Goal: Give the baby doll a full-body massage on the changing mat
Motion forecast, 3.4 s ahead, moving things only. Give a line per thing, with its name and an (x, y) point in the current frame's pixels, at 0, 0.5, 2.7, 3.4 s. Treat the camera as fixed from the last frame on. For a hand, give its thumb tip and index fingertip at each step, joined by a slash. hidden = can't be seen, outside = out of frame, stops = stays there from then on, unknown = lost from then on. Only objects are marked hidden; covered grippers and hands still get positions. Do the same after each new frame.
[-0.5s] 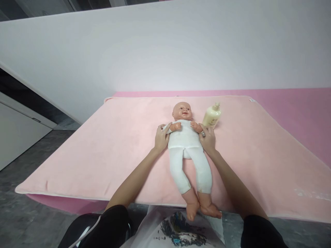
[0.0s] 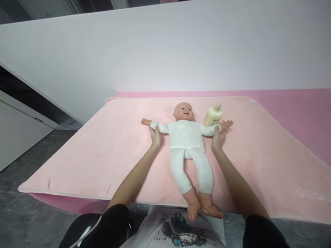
right hand: (217, 126)/(224, 120) (209, 128)/(218, 120) (203, 133)/(200, 124) (204, 131)/(207, 123)

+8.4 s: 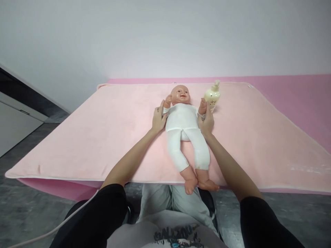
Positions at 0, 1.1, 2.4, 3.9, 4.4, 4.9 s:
right hand: (200, 115)/(207, 102) (200, 114)/(205, 107) (200, 120)/(192, 113) (197, 117)/(195, 106) (205, 112)/(214, 107) (197, 111)/(200, 105)

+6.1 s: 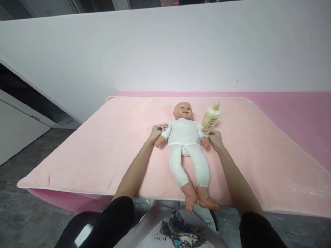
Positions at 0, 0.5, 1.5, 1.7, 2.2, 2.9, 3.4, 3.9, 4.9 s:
left hand: (168, 131)/(164, 130) (168, 125)/(169, 123) (167, 130)/(166, 128) (166, 131)/(166, 130) (170, 125)/(170, 128) (171, 125)/(171, 127) (168, 131)/(170, 126) (167, 131)/(168, 128) (171, 131)/(170, 127)
right hand: (208, 136)/(205, 135) (201, 132)/(200, 127) (204, 133)/(204, 133) (206, 133)/(204, 132) (199, 129)/(199, 130) (200, 132)/(199, 129) (204, 134)/(204, 135) (206, 134)/(203, 134) (200, 134)/(199, 130)

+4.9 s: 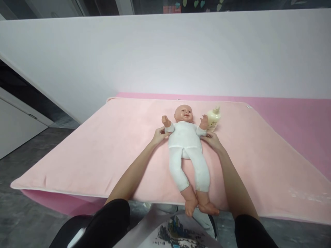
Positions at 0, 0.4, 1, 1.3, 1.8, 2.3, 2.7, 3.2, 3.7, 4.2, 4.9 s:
left hand: (172, 133)/(171, 129) (168, 137)/(166, 134) (170, 127)/(170, 128) (170, 129)/(170, 128) (169, 134)/(170, 130) (169, 128)/(170, 131) (170, 135)/(170, 130) (169, 129)/(170, 130) (171, 132)/(171, 130) (169, 132)/(170, 131) (173, 131)/(173, 129)
right hand: (200, 137)/(200, 133) (204, 137)/(204, 139) (199, 130)/(200, 134) (199, 134)/(199, 132) (202, 137)/(201, 133) (200, 131)/(199, 132) (201, 138)/(200, 134) stops

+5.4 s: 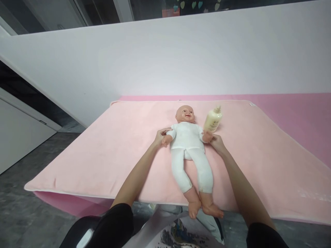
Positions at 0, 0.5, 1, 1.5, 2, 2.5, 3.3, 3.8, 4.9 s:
left hand: (172, 135)/(171, 132) (173, 127)/(172, 133) (175, 137)/(174, 132) (174, 132)/(174, 132) (175, 128)/(173, 132) (171, 138)/(170, 137) (175, 131)/(173, 132) (172, 138)/(169, 128) (147, 130)/(147, 127)
right hand: (205, 139)/(204, 137) (201, 131)/(201, 134) (205, 142)/(203, 138) (204, 137)/(203, 137) (201, 132)/(202, 136) (204, 140)/(203, 138) (202, 134)/(201, 134) unknown

